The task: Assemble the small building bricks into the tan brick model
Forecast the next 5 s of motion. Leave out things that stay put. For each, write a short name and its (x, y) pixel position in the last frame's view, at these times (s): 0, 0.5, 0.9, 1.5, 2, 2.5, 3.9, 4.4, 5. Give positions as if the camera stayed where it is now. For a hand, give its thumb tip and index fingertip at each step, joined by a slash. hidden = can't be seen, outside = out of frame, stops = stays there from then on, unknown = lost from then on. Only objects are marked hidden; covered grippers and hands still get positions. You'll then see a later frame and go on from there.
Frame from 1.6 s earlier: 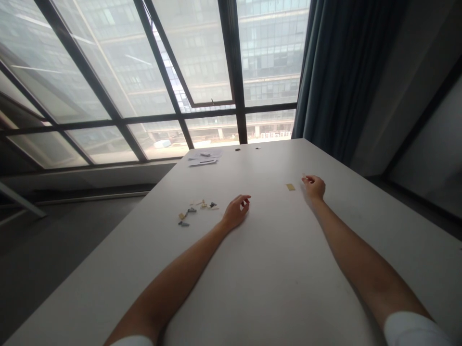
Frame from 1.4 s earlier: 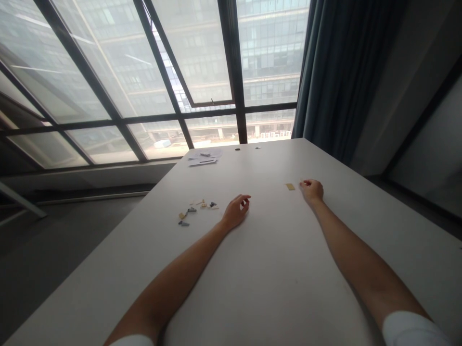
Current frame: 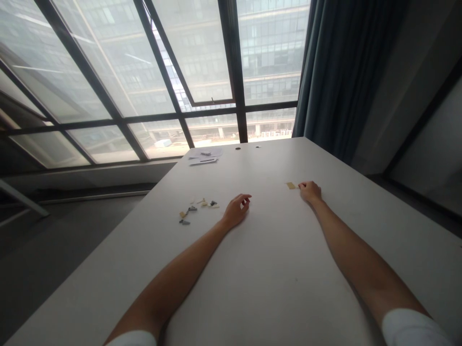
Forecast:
left hand: (246, 204)/(252, 197) (246, 204)/(252, 197) (246, 204)/(252, 197) (246, 204)/(252, 198) (247, 205)/(253, 199) (249, 206)/(254, 204) stops
right hand: (300, 185)/(299, 186) (299, 185)/(298, 186) (299, 185)/(297, 186) (299, 185)/(297, 186) (289, 175)/(285, 175) (262, 202)/(257, 202) stops

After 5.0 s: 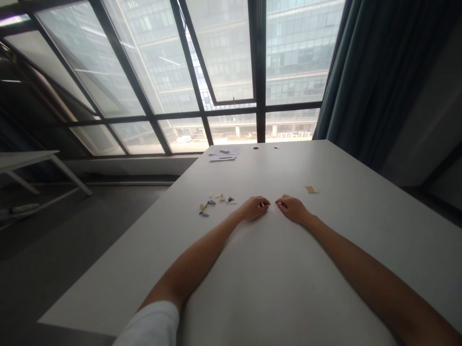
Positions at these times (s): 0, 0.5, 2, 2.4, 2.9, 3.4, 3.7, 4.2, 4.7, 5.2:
dark gray brick: (230, 200) (230, 200) (269, 206) (272, 207) (273, 204) stops
left hand: (267, 207)/(271, 207) (232, 189)/(232, 190) (270, 211)/(269, 205) (272, 210)/(271, 205) (272, 207)/(272, 200) stops

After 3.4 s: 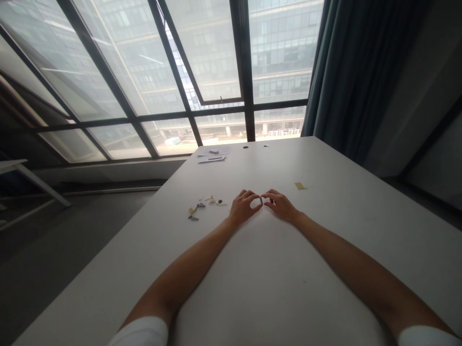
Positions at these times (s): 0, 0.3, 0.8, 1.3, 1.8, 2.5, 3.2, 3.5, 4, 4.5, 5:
dark gray brick: (261, 202) (261, 201) (261, 202) (261, 202) (261, 202) (262, 202) (262, 202) (270, 190) (310, 168) (313, 186) (312, 186)
right hand: (266, 203)/(260, 197) (264, 205)/(260, 199) (265, 206)/(261, 200) (265, 206)/(260, 199) (265, 206)/(260, 199) (265, 206)/(260, 200) (266, 206)/(261, 201) (273, 193)/(271, 188) (310, 168)/(312, 164) (314, 186)/(315, 183) (315, 186)/(316, 186)

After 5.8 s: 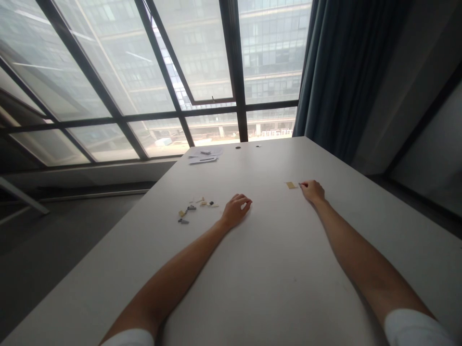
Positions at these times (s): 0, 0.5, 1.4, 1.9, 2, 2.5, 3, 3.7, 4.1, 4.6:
right hand: (301, 185)/(301, 185) (300, 185)/(300, 185) (300, 185)/(299, 185) (299, 184)/(298, 184) (299, 184)/(298, 184) (302, 183)/(300, 182) (279, 176)/(275, 176) (259, 203)/(257, 204) stops

